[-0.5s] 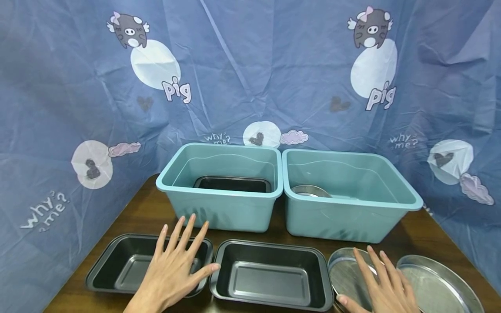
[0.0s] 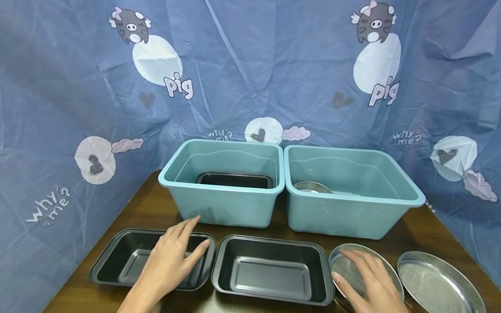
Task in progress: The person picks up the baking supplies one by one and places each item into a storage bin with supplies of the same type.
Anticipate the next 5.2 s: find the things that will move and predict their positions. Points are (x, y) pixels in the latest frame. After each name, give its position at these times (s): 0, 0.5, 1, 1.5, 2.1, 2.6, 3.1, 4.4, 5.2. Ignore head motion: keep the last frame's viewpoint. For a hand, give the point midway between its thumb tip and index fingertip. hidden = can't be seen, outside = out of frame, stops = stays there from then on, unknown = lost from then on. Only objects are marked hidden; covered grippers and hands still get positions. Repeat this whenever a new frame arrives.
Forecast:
left hand: (205, 224) (186, 203) (170, 188) (164, 180) (161, 176) (164, 172) stops
right hand: (329, 257) (300, 260) (277, 266) (263, 270) (249, 273) (235, 274) (217, 280) (208, 275) (205, 269)

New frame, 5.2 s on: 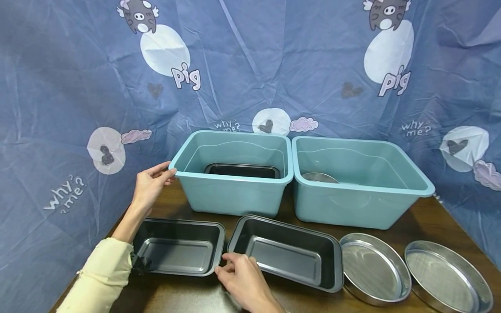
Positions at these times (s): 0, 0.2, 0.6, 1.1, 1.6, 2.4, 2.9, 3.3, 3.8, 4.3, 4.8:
dark rectangular loaf pan: (168, 247) (168, 247) (168, 247) (168, 247) (170, 247) (181, 242) (185, 240) (194, 234) (203, 232) (211, 230) (221, 229)
right hand: (215, 257) (216, 255) (216, 250) (215, 251) (218, 247) (229, 236) (233, 233) (241, 230) (250, 230) (260, 230) (272, 230)

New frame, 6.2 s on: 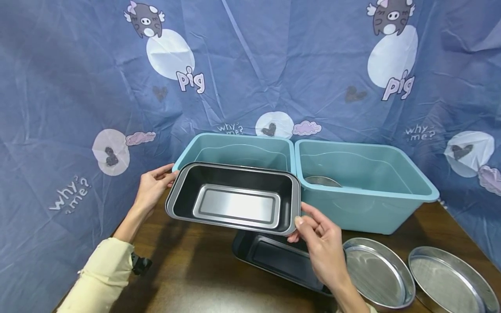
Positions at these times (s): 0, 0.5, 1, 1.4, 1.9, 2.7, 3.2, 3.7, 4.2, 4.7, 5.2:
dark rectangular loaf pan: (234, 198) (240, 183) (240, 172) (241, 164) (243, 157) (245, 154) (243, 160) (247, 167) (241, 175) stops
right hand: (293, 207) (293, 194) (291, 185) (289, 177) (286, 168) (284, 160) (275, 157) (268, 157) (275, 161) (286, 173) (296, 191)

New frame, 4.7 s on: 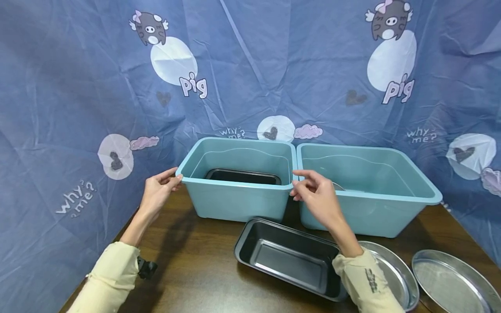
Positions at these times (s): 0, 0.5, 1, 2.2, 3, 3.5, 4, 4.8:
right hand: (287, 176) (298, 194) (312, 210) (339, 237) (348, 259) (347, 268) (341, 277) (338, 277)

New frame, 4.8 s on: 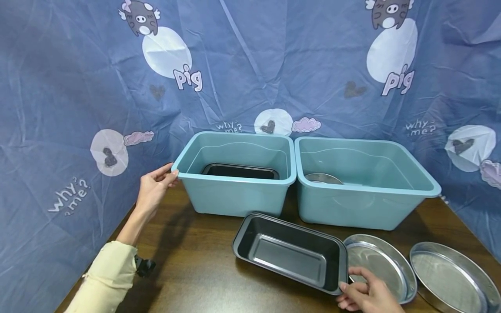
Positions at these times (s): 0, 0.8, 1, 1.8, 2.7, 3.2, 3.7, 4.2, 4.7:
dark rectangular loaf pan: (290, 252) (292, 254) (293, 254) (298, 247) (298, 240) (297, 227) (294, 207) (287, 192) (278, 178)
right hand: (336, 271) (342, 268) (344, 265) (349, 260) (354, 251) (355, 239) (353, 224) (345, 209) (331, 194)

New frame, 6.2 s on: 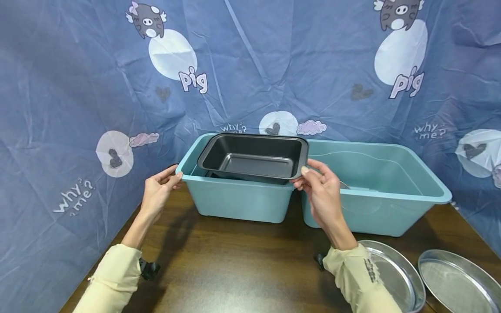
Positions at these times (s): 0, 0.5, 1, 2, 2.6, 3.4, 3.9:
dark rectangular loaf pan: (254, 157) (247, 159) (248, 163) (246, 176) stops
right hand: (297, 164) (287, 161) (277, 159) (281, 168) (287, 173) (291, 173) (303, 176)

